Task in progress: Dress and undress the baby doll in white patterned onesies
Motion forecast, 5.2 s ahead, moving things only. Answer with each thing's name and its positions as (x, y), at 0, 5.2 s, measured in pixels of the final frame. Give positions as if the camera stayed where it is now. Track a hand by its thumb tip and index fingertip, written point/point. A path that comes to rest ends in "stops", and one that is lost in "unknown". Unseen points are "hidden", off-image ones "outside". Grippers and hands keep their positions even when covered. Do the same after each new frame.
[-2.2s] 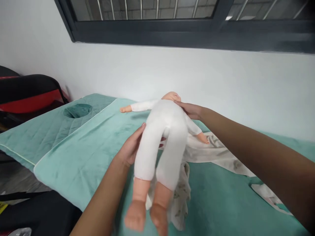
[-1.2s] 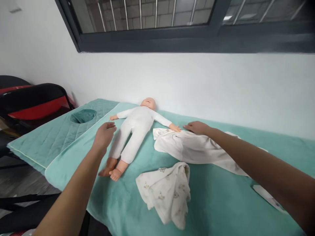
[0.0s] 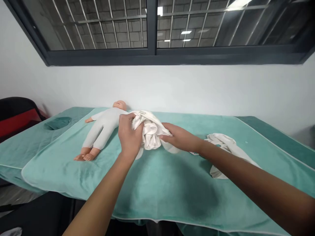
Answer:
white long-sleeved baby top with teal print: (226, 147) (243, 138)
right hand: (160, 136)/(155, 128) (256, 119)/(260, 122)

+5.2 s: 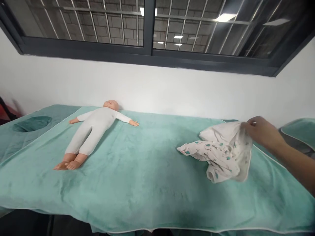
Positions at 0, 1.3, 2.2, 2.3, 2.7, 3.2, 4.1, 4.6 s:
white long-sleeved baby top with teal print: (234, 141) (145, 189) (152, 190) (150, 195) (144, 197) (139, 195) (149, 196) (146, 181)
right hand: (244, 124)/(247, 126) (171, 170)/(174, 177) (155, 165)/(152, 155) (146, 174)/(145, 166) (148, 175)/(145, 168) (150, 186)/(154, 184) (151, 182)/(151, 179) (178, 159)/(186, 160)

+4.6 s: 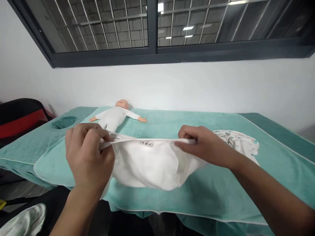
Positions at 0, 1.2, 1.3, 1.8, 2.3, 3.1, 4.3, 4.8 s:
white long-sleeved baby top with teal print: (148, 161) (139, 153) (143, 152) (163, 153) (163, 143) (162, 137) stops
left hand: (103, 142)/(109, 142) (95, 138)/(93, 130) (102, 138)/(102, 131) (125, 123)/(120, 125) (147, 123)/(144, 121) (157, 128)/(156, 119) (156, 127)/(154, 120) (156, 129)/(154, 122)
right hand: (177, 146)/(186, 147) (175, 139)/(169, 134) (183, 134)/(178, 132) (205, 126)/(202, 122) (185, 124)/(185, 125) (166, 128)/(171, 118) stops

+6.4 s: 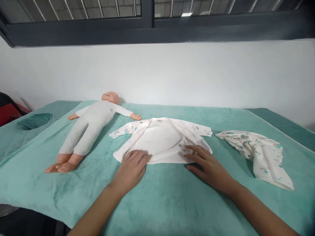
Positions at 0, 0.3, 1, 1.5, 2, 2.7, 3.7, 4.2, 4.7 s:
left hand: (145, 164)/(152, 156) (143, 162)/(147, 161) (112, 134)/(110, 132) (116, 134)/(115, 129) (120, 137)/(121, 131) (119, 137)/(120, 135) (118, 137)/(119, 136) (126, 154)/(128, 148) (137, 171)/(144, 166)
right hand: (187, 165)/(181, 155) (194, 160)/(191, 160) (164, 150)/(162, 143) (142, 145)/(142, 135) (141, 152)/(140, 140) (145, 176)/(152, 189) (205, 125)/(205, 119) (193, 140)/(190, 133) (202, 168)/(193, 165)

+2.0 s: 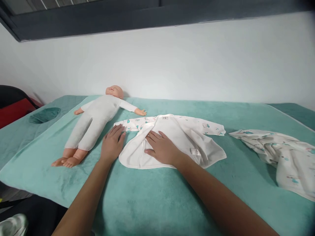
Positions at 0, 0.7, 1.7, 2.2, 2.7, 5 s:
baby doll with white cloth body: (101, 111) (101, 111) (101, 111) (101, 111) (101, 111) (178, 136)
white long-sleeved baby top with teal print: (170, 140) (167, 142) (167, 142) (170, 142) (168, 142) (142, 148)
left hand: (123, 133)/(124, 127) (123, 133)/(124, 131) (121, 133)/(123, 132) (128, 152)/(131, 146) (140, 170)/(147, 165) (166, 144)/(172, 145)
right hand: (145, 150)/(144, 137) (148, 180)/(155, 194) (217, 123)/(217, 116) (203, 139)/(199, 131) (212, 172)/(201, 168) (176, 111)/(186, 103)

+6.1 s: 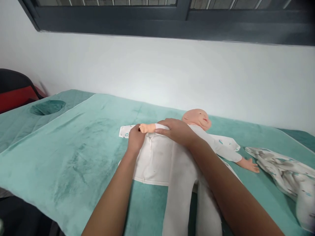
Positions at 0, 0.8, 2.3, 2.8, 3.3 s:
baby doll with white cloth body: (192, 156) (190, 154) hidden (176, 145) (179, 149)
white long-sleeved baby top with teal print: (155, 159) (153, 158) (155, 159) (201, 173) (204, 178)
left hand: (146, 130)/(148, 129) (140, 133)/(144, 129) (158, 129)/(161, 133) (158, 122)/(161, 126) (185, 127)/(188, 127)
right hand: (155, 129)/(157, 130) (156, 134)/(164, 136) unknown

